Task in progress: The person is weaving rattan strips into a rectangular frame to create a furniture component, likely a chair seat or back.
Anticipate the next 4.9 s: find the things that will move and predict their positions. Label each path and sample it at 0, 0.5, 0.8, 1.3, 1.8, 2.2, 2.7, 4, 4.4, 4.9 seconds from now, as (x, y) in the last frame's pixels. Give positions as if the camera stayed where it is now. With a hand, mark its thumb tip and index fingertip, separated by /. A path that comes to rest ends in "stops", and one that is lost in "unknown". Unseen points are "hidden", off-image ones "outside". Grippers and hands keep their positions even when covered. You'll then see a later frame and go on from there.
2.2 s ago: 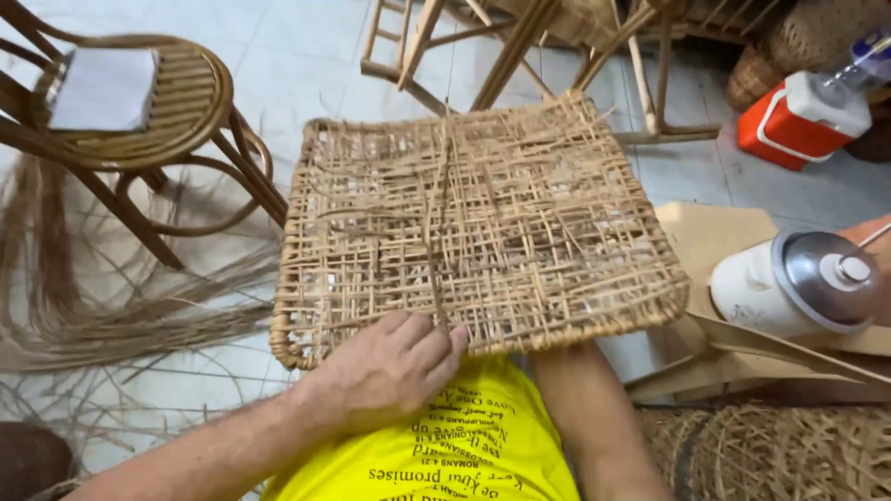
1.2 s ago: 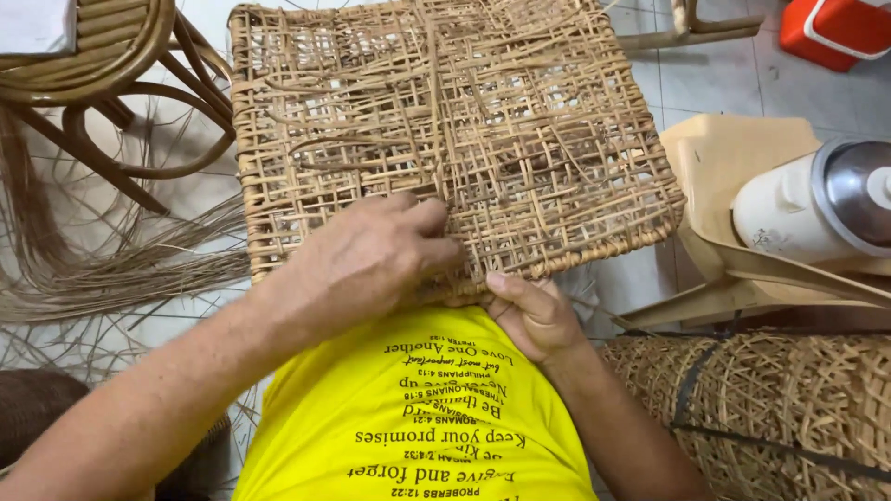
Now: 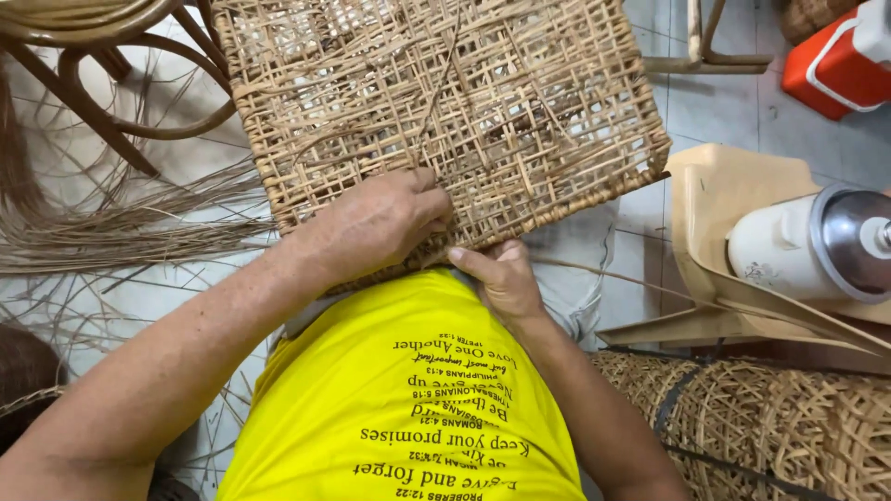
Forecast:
rectangular woven rattan panel: (439, 104) (445, 112) (463, 111) (481, 95) (539, 38) (468, 110) (418, 98) (392, 112) stops
thin rattan strip: (439, 86) (428, 83) (419, 84) (408, 97) outside (428, 61) (411, 87) (420, 141) (417, 136) (423, 132)
left hand: (448, 226)/(440, 219) (439, 276)/(449, 246) (441, 262)/(451, 240) (439, 233)/(460, 207) (468, 163)/(495, 118) (442, 255)/(458, 218) (396, 271)/(405, 252) (392, 253)/(388, 230) (391, 247)/(386, 238) (402, 252)/(381, 252)
right hand: (447, 257)/(453, 225) (449, 259)/(452, 225) (451, 258)/(458, 215) (485, 241)/(479, 197) (494, 164)/(513, 125) (488, 258)/(485, 214) (417, 215)/(411, 177) (403, 179)/(413, 184) stops

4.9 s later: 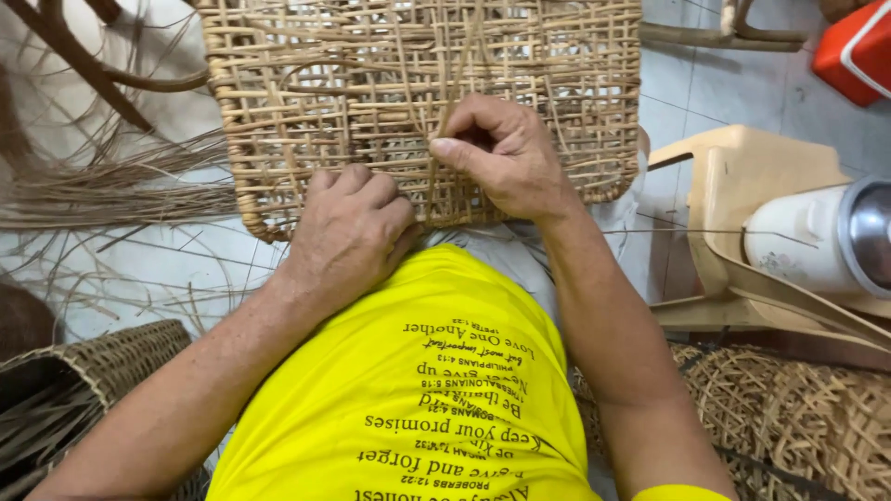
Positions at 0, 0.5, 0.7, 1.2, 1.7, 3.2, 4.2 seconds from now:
left hand: (419, 226)/(397, 225) (407, 222)/(385, 214) (407, 214)/(384, 208) (387, 216)/(386, 214) (408, 239)/(379, 218) (402, 208)/(387, 206) (409, 202)/(390, 190)
right hand: (426, 142)/(437, 147) (430, 134)/(440, 142) (426, 133)/(439, 141) (427, 139)/(437, 144) (435, 140)/(446, 146) (436, 143)/(445, 151) (440, 135)/(456, 146)

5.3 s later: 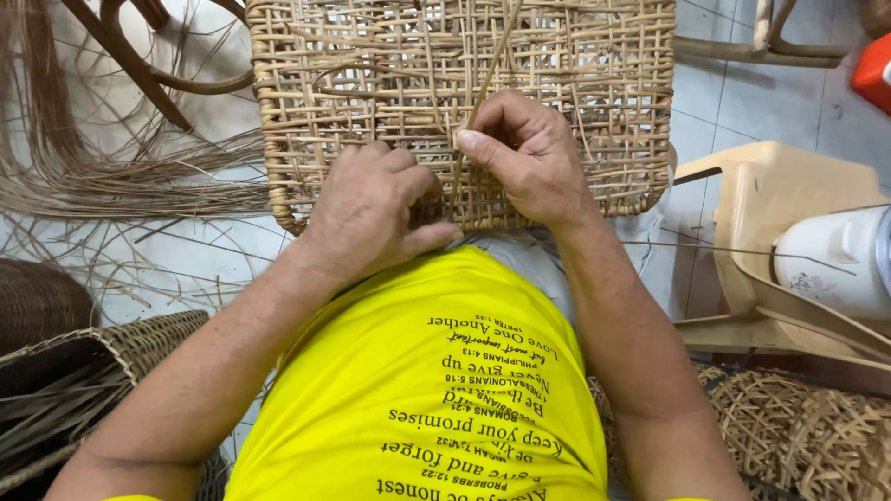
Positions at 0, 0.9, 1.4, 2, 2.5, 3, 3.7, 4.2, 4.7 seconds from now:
rectangular woven rattan panel: (464, 81) (466, 79) (459, 66) (459, 63) (459, 65) (463, 64) (464, 65) (466, 63) (451, 65)
thin rattan strip: (482, 95) (527, 209) (559, 105) (511, 229) (500, 228) (506, 225) (484, 266) (532, 248) (528, 244)
right hand: (460, 137)/(476, 146) (566, 180)/(593, 163) (537, 118)/(553, 88) (486, 214)/(481, 199) (473, 205)/(463, 196) (475, 198)/(464, 190) (468, 240)/(443, 231) (516, 229)/(499, 221) (501, 215)/(489, 208)

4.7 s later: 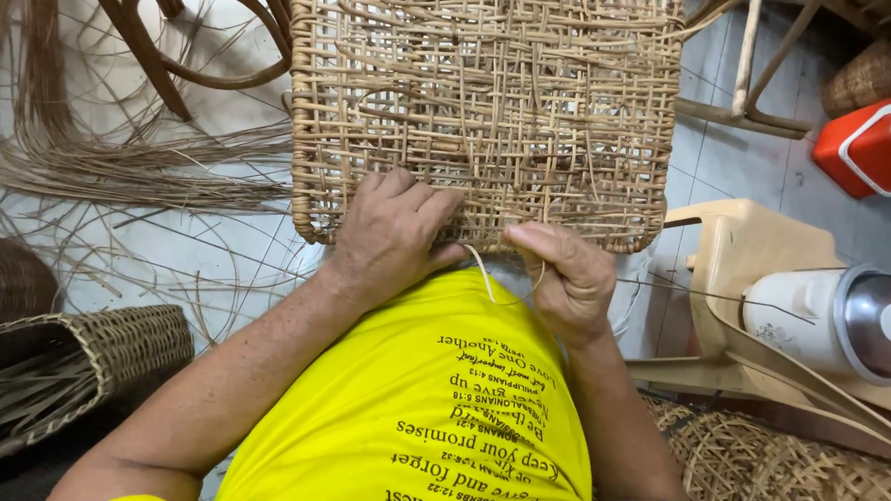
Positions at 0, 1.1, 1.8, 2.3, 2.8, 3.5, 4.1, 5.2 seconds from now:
thin rattan strip: (542, 273) (554, 257) (509, 241) (511, 196) (508, 266) (504, 283) (510, 274) (501, 283)
right hand: (519, 243)/(508, 236) (524, 226)/(516, 218) (494, 200)/(475, 189) (497, 164)/(477, 153) (484, 231)/(471, 219) (482, 245)/(467, 235) (486, 240)/(473, 230) (477, 245)/(462, 239)

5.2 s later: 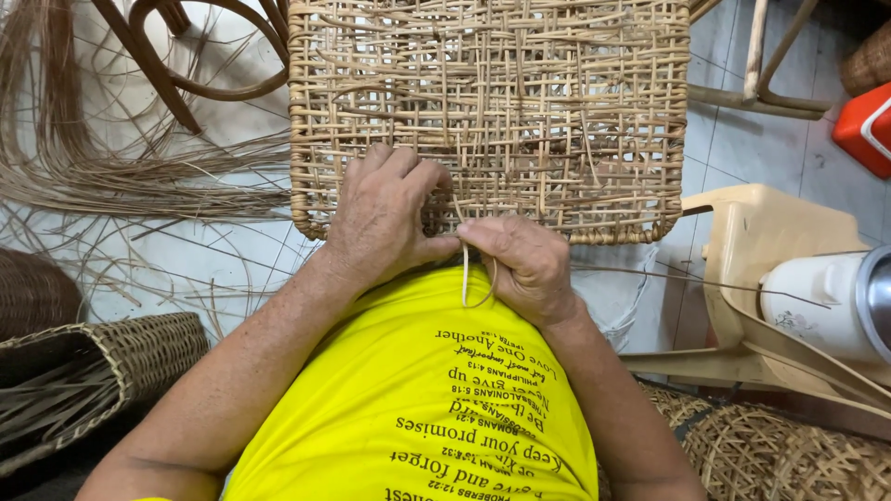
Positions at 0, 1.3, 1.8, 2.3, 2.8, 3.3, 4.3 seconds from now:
thin rattan strip: (494, 276) (496, 240) (488, 229) (463, 116) (449, 102) (437, 89) (464, 82)
left hand: (457, 239)/(442, 188) (456, 237)/(430, 204) (461, 242)/(430, 215) (462, 247)/(450, 226) (459, 236)/(438, 223) (459, 242)/(439, 219) (440, 249)/(423, 232)
right hand: (469, 238)/(453, 232) (510, 210)/(482, 186) (455, 172)/(457, 172) (487, 87)/(485, 99) unknown

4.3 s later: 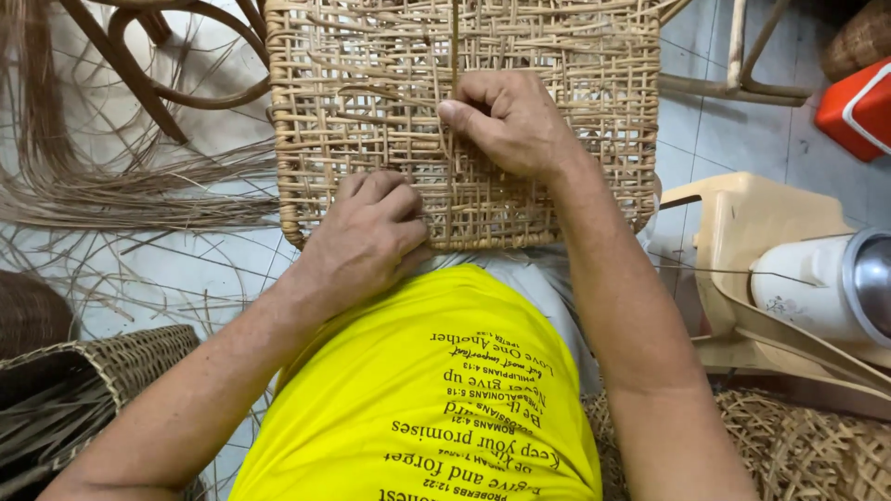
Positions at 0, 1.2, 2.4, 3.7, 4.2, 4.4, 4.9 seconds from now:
rectangular woven rattan panel: (465, 97) (468, 101) (470, 103) (469, 87) (472, 83) (475, 81) (469, 90)
thin rattan strip: (454, 84) (498, 93) (487, 82) (501, 69) (497, 67) (494, 63) (534, 81)
left hand: (437, 251)/(419, 234) (397, 183)/(391, 179) (392, 196)/(373, 190) (434, 207)/(420, 194) (428, 210)/(417, 198) (414, 195)/(410, 175) (406, 185)/(447, 165)
right hand: (444, 104)/(479, 127) (489, 91)/(489, 112) (473, 88)/(479, 111) (477, 84)/(489, 116) (475, 83)/(481, 113) (474, 82)/(471, 104) (525, 93)/(512, 96)

